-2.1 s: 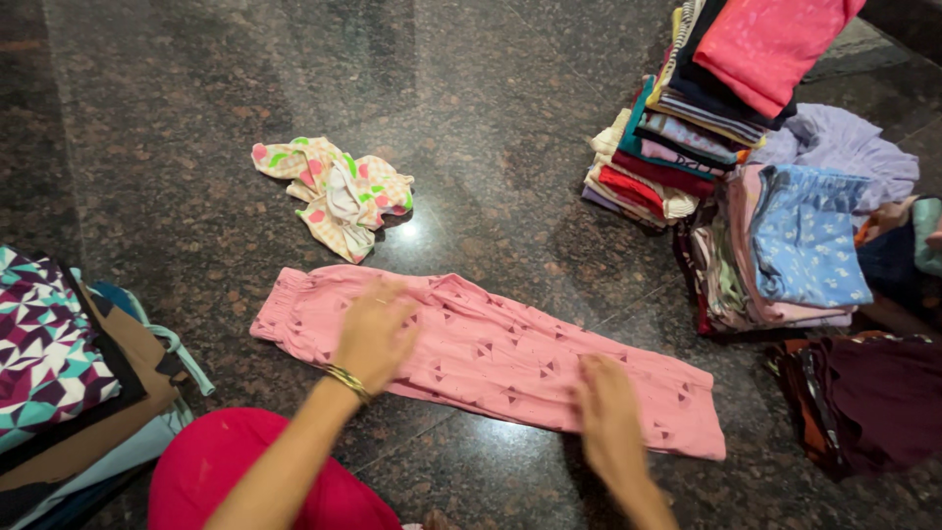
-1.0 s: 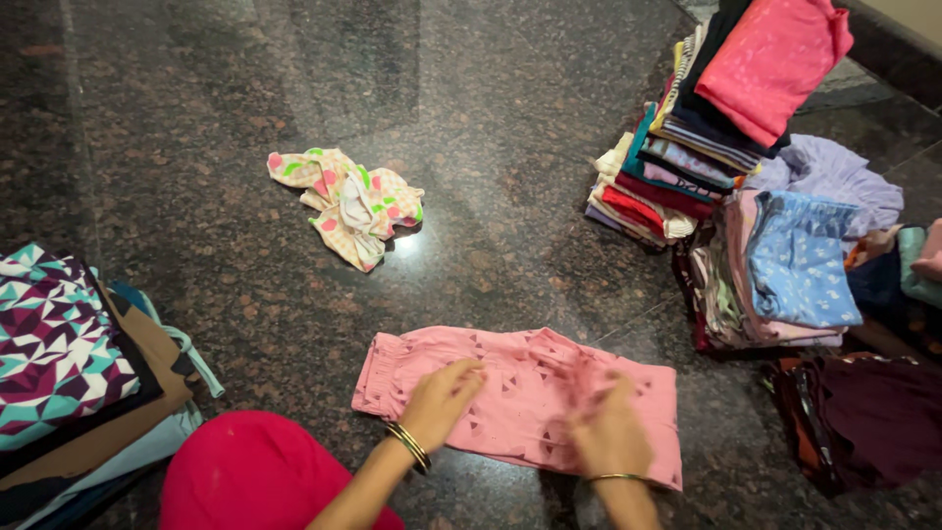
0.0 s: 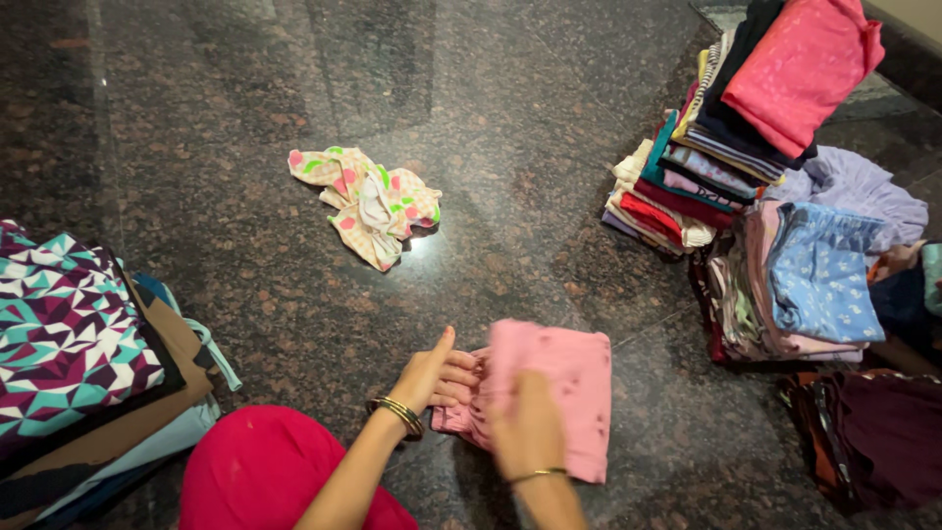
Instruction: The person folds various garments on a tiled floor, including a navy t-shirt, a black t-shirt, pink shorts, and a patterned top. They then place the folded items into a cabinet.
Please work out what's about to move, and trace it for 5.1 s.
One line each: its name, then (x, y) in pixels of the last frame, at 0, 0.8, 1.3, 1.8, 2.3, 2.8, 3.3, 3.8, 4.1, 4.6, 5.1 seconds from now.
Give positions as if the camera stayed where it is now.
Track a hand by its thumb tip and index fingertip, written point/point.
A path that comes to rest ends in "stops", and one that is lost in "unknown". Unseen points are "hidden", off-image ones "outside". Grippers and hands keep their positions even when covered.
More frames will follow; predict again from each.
pink pants with triangle print: (548, 397) (517, 378) (520, 386) (595, 393) (665, 382) outside (871, 262) (861, 267) (843, 260) stops
checkered top with tulip print: (369, 203) (369, 203) (369, 203) (369, 203) (369, 203) (369, 203) (369, 203) (369, 203) (369, 203) (483, 285) (580, 310)
left hand: (449, 334)/(469, 367) (491, 383)/(498, 345) (519, 427)/(514, 343) (516, 389)/(485, 354) (644, 402)/(625, 386) (920, 191)/(850, 177) (804, 230)/(770, 190) (589, 278)/(587, 222) (406, 278)/(400, 232) (484, 352)/(501, 346) (516, 248)/(520, 242)
right hand: (499, 388)/(514, 384) (524, 399)/(525, 376) (519, 370)/(544, 324) (626, 407)/(656, 415) (676, 422)/(659, 406) outside (872, 308)/(937, 284) (744, 289)/(783, 251) (535, 338)/(533, 299) (515, 359)/(518, 315) (648, 278)/(672, 269)

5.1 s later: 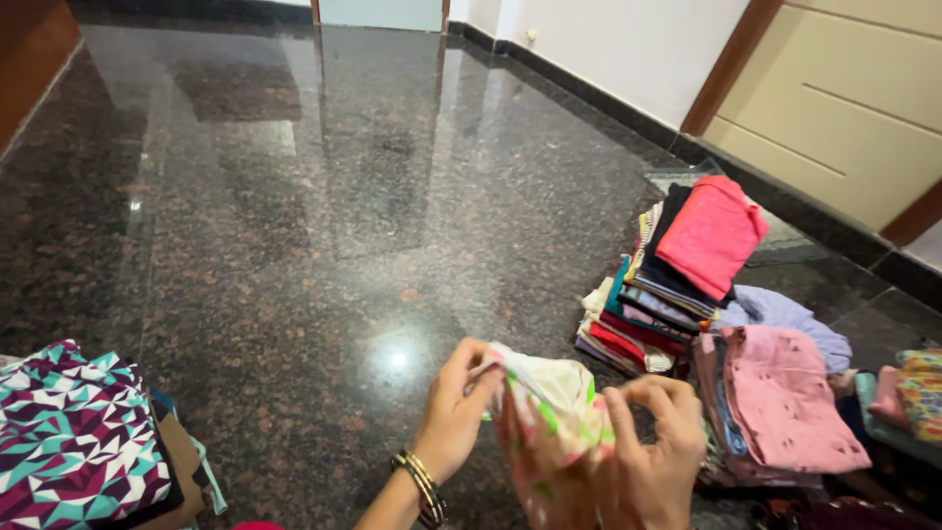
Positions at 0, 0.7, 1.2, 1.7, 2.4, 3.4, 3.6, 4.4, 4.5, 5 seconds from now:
checkered top with tulip print: (552, 427) (643, 422) (568, 456) (552, 457) (564, 510) (567, 500) (561, 500) (549, 489) (554, 479) (541, 467)
left hand: (497, 371)/(500, 365) (513, 306)/(508, 297) (439, 396)/(455, 381) outside/(497, 449) (526, 488)/(520, 473) outside/(460, 523) outside (462, 455)/(469, 430) (458, 443)/(465, 422) (440, 406)/(423, 392)
right hand: (604, 398)/(622, 390) (753, 416)/(763, 404) (550, 499)/(545, 477) outside (615, 506)/(622, 487) outside outside (659, 494)/(654, 485) (668, 481)/(664, 470) (646, 460)/(663, 443)

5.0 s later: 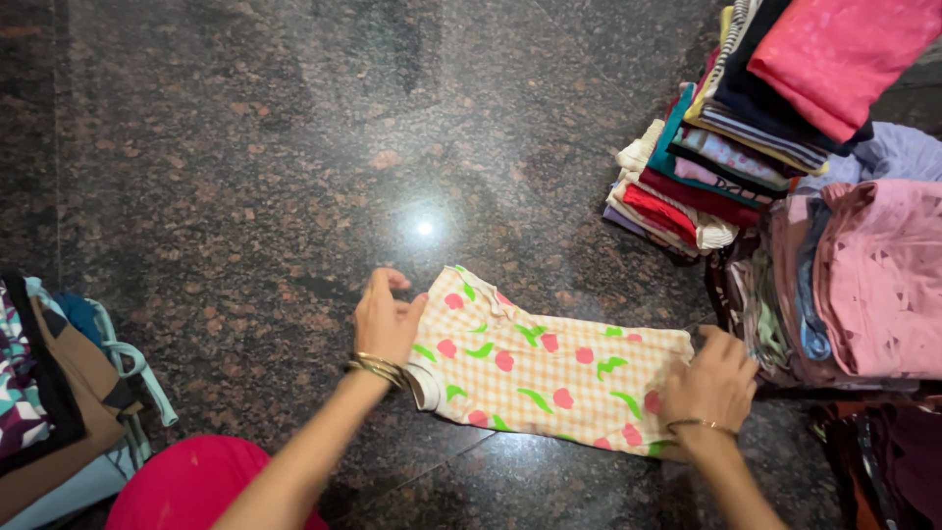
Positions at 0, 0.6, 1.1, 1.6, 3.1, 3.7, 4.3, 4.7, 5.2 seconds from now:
checkered top with tulip print: (545, 371) (544, 377) (529, 412) (515, 405) (573, 419) (531, 377) (523, 362) (845, 90) outside
left hand: (421, 302)/(401, 285) (497, 423)/(492, 342) (418, 386)/(420, 357) (415, 353)/(413, 342) (516, 451)/(536, 410) (503, 408)/(465, 377) (482, 314)/(453, 296) (807, 61)/outside outside
right hand: (679, 361)/(705, 342) (661, 432)/(718, 415) (544, 421)/(549, 410) (452, 312)/(462, 302) (609, 429)/(662, 408) (540, 402)/(582, 379) (570, 393)/(546, 355) outside/(921, 14) outside

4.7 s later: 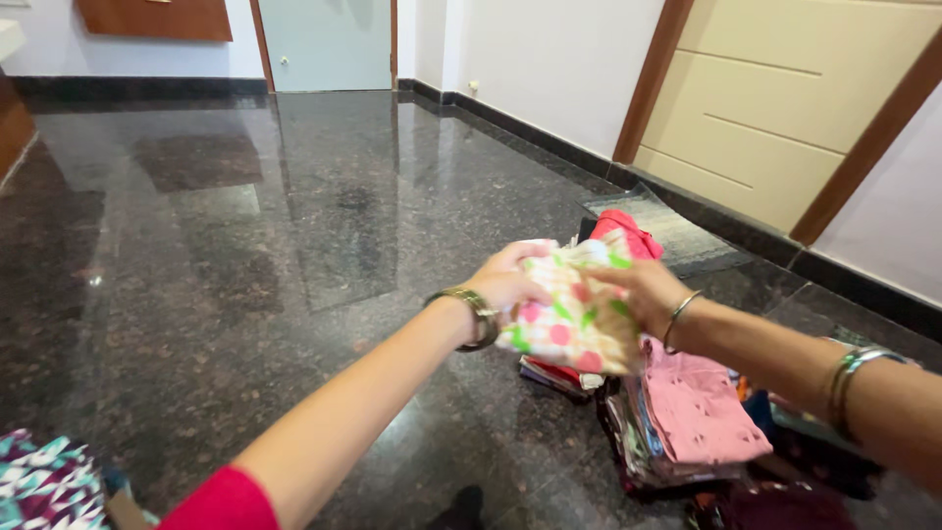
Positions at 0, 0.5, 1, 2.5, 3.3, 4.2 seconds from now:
pink pants with triangle print: (698, 405) (698, 405) (698, 405) (698, 405) (698, 405) (665, 425)
checkered top with tulip print: (574, 306) (649, 227) (618, 261) stops
stack of maroon folded shorts: (780, 509) (780, 509) (780, 509) (780, 509) (780, 509) (925, 509)
yellow and blue floral garment: (836, 383) (836, 383) (836, 383) (861, 379) (874, 324) (874, 324)
mint green knit sweater: (795, 410) (795, 410) (795, 410) (790, 339) (856, 285) (856, 285)
navy t-shirt with embroidered lettering: hidden hidden hidden (810, 416) (836, 380) (836, 380)
left hand: (547, 300)/(550, 250) (613, 234)/(630, 182) (599, 264)/(602, 229) (852, 434)/(877, 400) (852, 404)/(870, 354) (633, 413)/(594, 415)
right hand: (591, 278)/(585, 281) (667, 229)/(673, 212) (629, 270)/(667, 254) (849, 463)/(805, 446) (809, 468)/(842, 460) (831, 500)/(873, 479)

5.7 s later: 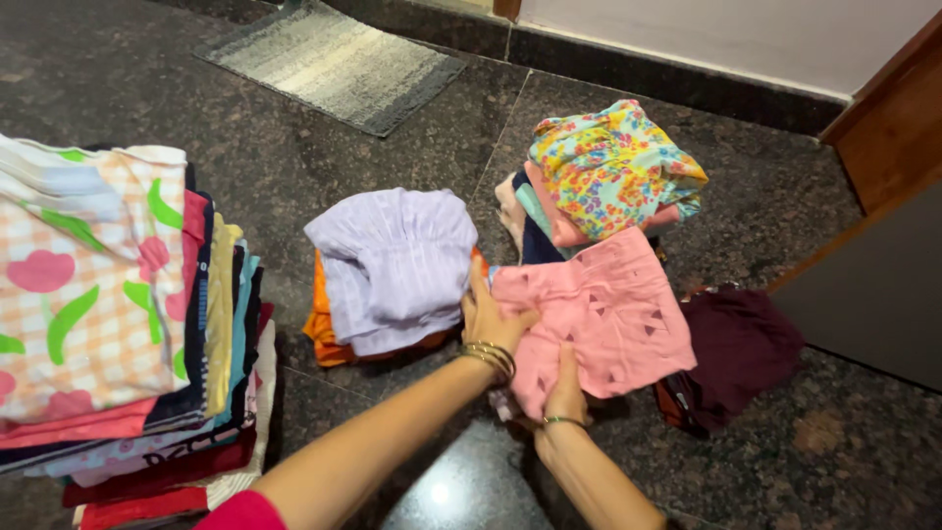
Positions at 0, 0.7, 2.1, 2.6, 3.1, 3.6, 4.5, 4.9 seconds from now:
pink pants with triangle print: (596, 321) (562, 264) (563, 236) stops
stack of folded pants with blue printed pair: (567, 375) (561, 317) hidden hidden hidden hidden hidden hidden
stack of maroon folded shorts: (732, 356) (732, 356) (732, 356) (709, 341) (689, 271) (695, 248) (715, 237) (715, 237)
yellow and blue floral garment: (615, 166) (615, 166) (615, 166) (615, 166) (615, 166) (615, 166) (615, 145) (736, 34)
mint green knit sweater: (536, 211) (536, 211) (536, 211) (536, 211) (536, 211) (536, 198) (536, 176) (618, 59)
navy t-shirt with embroidered lettering: (536, 240) (536, 240) (536, 240) (536, 240) (536, 240) (536, 240) (605, 200) (658, 69)
left hand: (535, 317)/(468, 259) (512, 349)/(509, 299) (691, 344)/(689, 308) (611, 324)/(665, 268) (606, 325)/(655, 270) (626, 336)/(669, 272) (566, 168)/(508, 188) (659, 80)/(646, 69)
right hand: (568, 347)/(543, 371) (535, 311)/(536, 324) (717, 386)/(709, 399) (713, 365)/(714, 396) (684, 294)/(713, 280) (698, 250)/(743, 228) (639, 195)/(620, 214) (729, 139)/(675, 147)

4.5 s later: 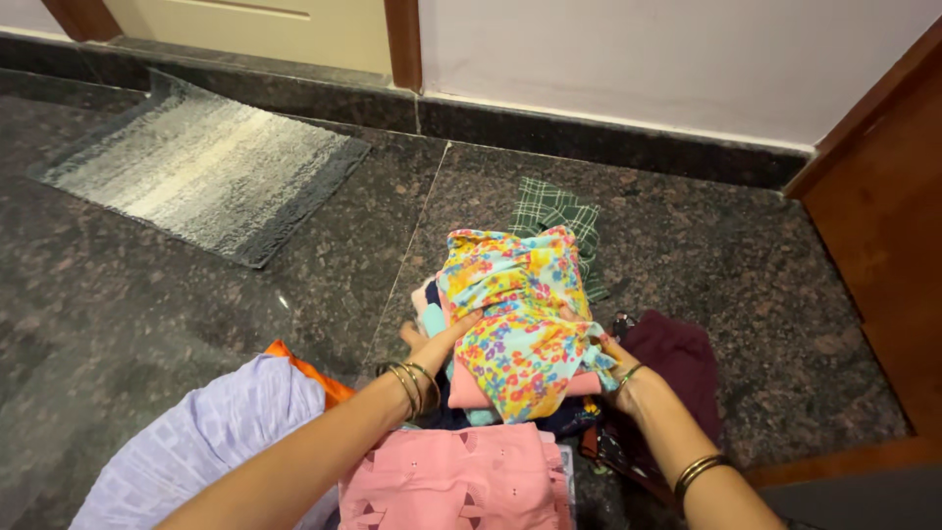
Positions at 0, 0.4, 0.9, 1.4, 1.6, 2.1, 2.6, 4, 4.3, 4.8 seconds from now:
yellow and blue floral garment: (520, 317) (617, 272) outside outside outside outside outside outside outside outside
mint green knit sweater: (439, 327) (496, 229) outside outside outside outside outside outside outside outside
navy t-shirt with embroidered lettering: (508, 418) (491, 370) outside outside outside outside stops
left hand: (475, 315)/(416, 325) (555, 260)/(543, 223) outside/(829, 505) outside outside outside outside outside outside outside
right hand: (573, 332)/(557, 343) (669, 298)/(604, 293) outside outside outside outside outside outside outside outside

